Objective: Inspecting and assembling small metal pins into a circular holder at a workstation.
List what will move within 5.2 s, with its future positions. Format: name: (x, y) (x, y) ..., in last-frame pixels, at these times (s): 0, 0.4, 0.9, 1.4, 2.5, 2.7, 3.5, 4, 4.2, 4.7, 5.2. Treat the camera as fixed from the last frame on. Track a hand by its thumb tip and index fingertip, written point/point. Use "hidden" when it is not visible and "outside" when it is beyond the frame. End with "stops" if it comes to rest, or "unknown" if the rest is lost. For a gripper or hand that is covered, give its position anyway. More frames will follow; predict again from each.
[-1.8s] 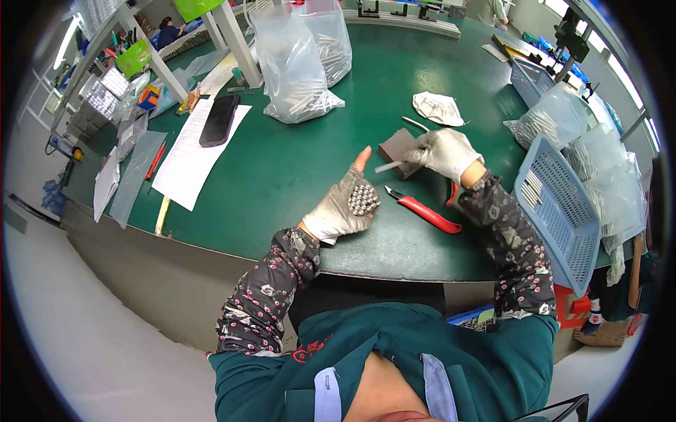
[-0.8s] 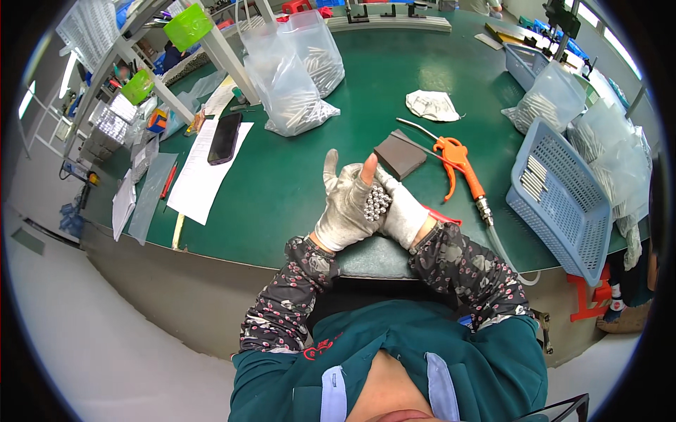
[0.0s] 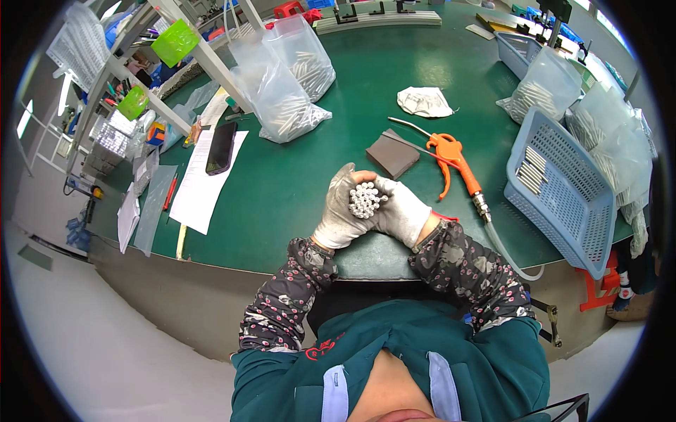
bundle of small metal pins: (365, 200) (370, 202) (335, 191) (338, 198) (344, 202) (341, 199) (339, 199) (342, 202) stops
thin metal file with red handle: (418, 149) (418, 149) (416, 143) (359, 173) (366, 165) (355, 185) (350, 194) (351, 178) (364, 160) (365, 165) (370, 175)
left hand: (385, 212)/(376, 179) (382, 213)/(373, 181) (348, 205)/(340, 181) (350, 211)/(343, 186) (352, 216)/(346, 188) (352, 218)/(347, 190) (351, 216)/(345, 188) (352, 220)/(349, 192) stops
right hand: (371, 182)/(354, 181) (367, 186)/(353, 186) (424, 142)/(427, 140) (373, 169)/(372, 164) (367, 168)/(377, 163) (360, 184)/(370, 176) (359, 183)/(368, 175) (358, 173)/(372, 166) (365, 163)/(381, 159) (365, 168)/(384, 165) (383, 178)/(382, 172)

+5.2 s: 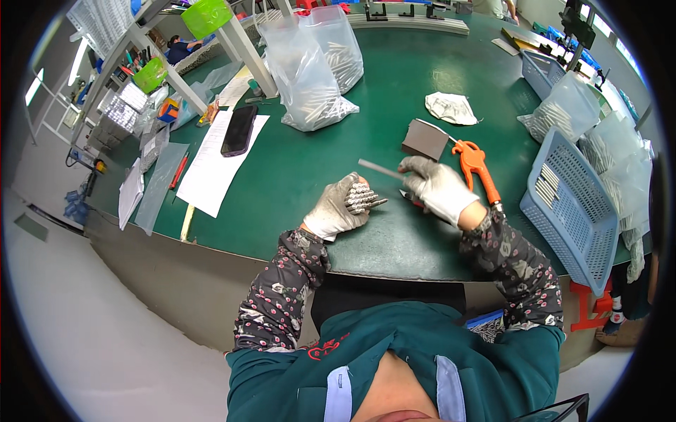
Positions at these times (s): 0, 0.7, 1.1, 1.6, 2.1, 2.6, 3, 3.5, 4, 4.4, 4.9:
bundle of small metal pins: (361, 198) (357, 189) (360, 188) (372, 192) (365, 189) (367, 191) (369, 190) stops
thin metal file with red handle: (393, 174) (369, 194) (371, 176) (441, 186) stops
gray-brown sanding block: (425, 140) (425, 140) (425, 140) (425, 140) (425, 140) (411, 138) (386, 146) (384, 145) (394, 149) (392, 158) (405, 149)
left hand: (368, 215)/(367, 191) (370, 207)/(361, 178) (371, 208)/(365, 180) (385, 212)/(375, 182) (383, 214)/(370, 161) (373, 212)/(358, 149) (374, 210)/(357, 147) (381, 210)/(361, 147) (384, 214)/(364, 150) (377, 211)/(363, 149) (380, 213)/(370, 151)
right hand: (405, 178)/(403, 172) (371, 219)/(367, 195) (378, 199)/(375, 179) (375, 206)/(380, 181) (367, 203)/(368, 181) (411, 151)/(415, 118) (399, 168)/(400, 137) (391, 162)/(398, 141) (402, 167)/(410, 148) (391, 178)/(400, 157) (401, 176)/(405, 151)

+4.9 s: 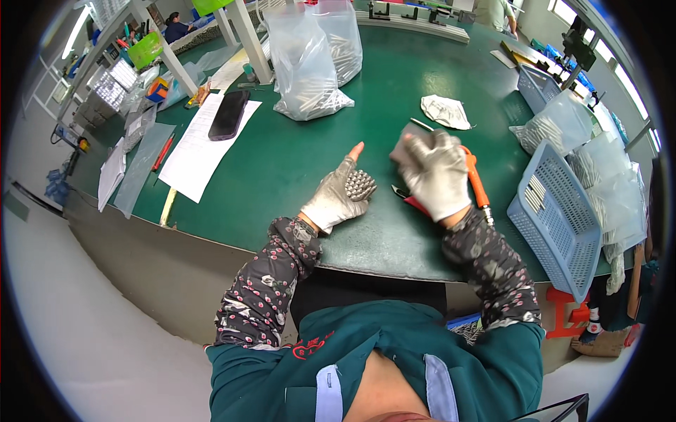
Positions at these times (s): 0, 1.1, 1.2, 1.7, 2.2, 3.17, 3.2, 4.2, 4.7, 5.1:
gray-brown sanding block: (410, 146) (365, 174) (377, 155) (386, 146) (384, 141) (392, 152) (382, 158) (382, 158) (382, 158) (392, 149)
left hand: (367, 209)/(360, 147) (366, 212)/(346, 140) (367, 212)/(347, 143) (361, 209)/(345, 144) (359, 210)/(344, 144) (364, 214)/(350, 141) stops
right hand: (392, 174)/(399, 149) (373, 172)/(380, 154) (373, 172)/(380, 158) (371, 165)/(382, 156) (368, 160)/(380, 153) (379, 161)/(386, 151) (375, 168)/(381, 157) (382, 171)/(389, 154) (381, 165)/(392, 154) (373, 171)/(383, 160)

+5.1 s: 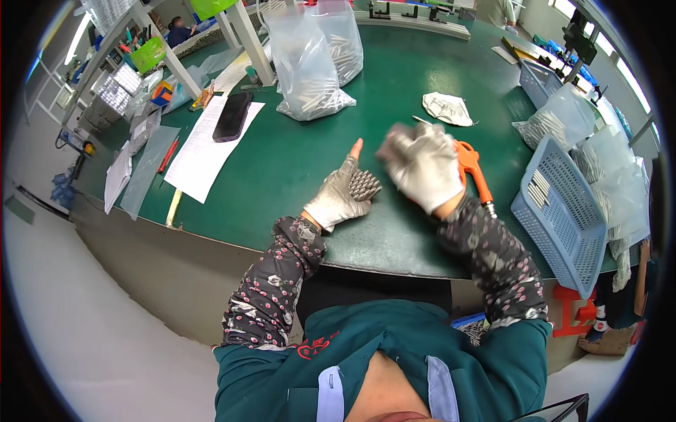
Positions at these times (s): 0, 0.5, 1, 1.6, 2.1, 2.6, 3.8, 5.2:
bundle of small metal pins: (364, 186) (363, 187) (358, 191) stops
gray-brown sanding block: (396, 147) (416, 161) (428, 155) (428, 155) (428, 155) (423, 152) (396, 162) (402, 144)
left hand: (368, 206)/(355, 143) (367, 208)/(357, 143) (365, 215)/(349, 159) (367, 214)/(360, 173) (370, 214)/(368, 171) (360, 210)/(358, 188) (360, 210)/(355, 187) (362, 212)/(359, 183)
right hand: (377, 169)/(387, 157) (404, 176)/(407, 145) (359, 204)/(359, 176) (356, 208)/(357, 179) (358, 210)/(357, 185) (422, 164)/(430, 127) (389, 191)/(391, 162) (396, 169)/(396, 140)

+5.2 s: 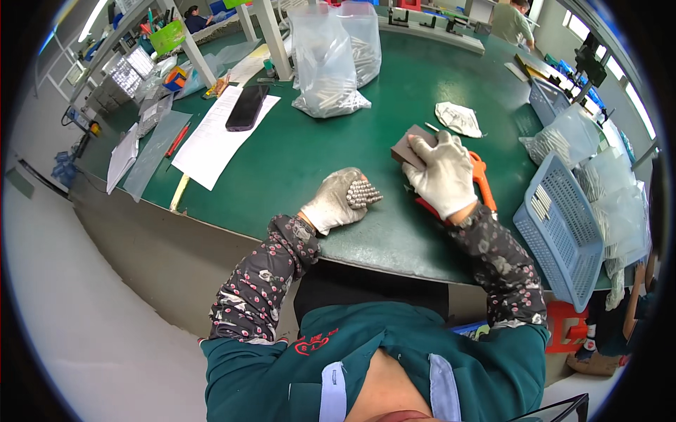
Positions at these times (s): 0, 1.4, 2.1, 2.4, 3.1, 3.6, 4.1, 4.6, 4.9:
gray-brown sanding block: (413, 149) (385, 164) (409, 155) (438, 142) (495, 148) stops
orange air blow gun: (477, 169) (477, 169) (477, 169) (477, 169) (477, 169) (487, 193) (486, 225) (467, 235) (459, 230)
right hand: (404, 174)/(406, 145) (394, 187)/(391, 158) (402, 188)/(400, 159) (436, 164)/(437, 139) (484, 191)/(487, 185) (498, 236)/(466, 203) (473, 256)/(476, 250) (470, 261)/(477, 244) (467, 249)/(474, 234)

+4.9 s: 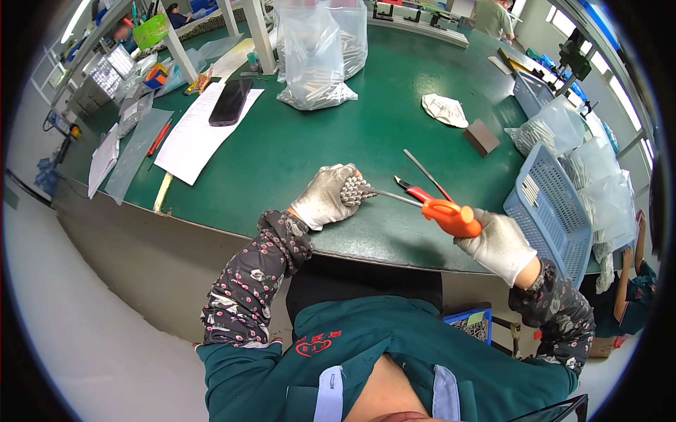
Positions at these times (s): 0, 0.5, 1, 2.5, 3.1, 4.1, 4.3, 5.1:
orange air blow gun: (451, 217) (450, 216) (456, 223) (440, 226) (448, 208) (451, 222) (452, 225) (461, 222)

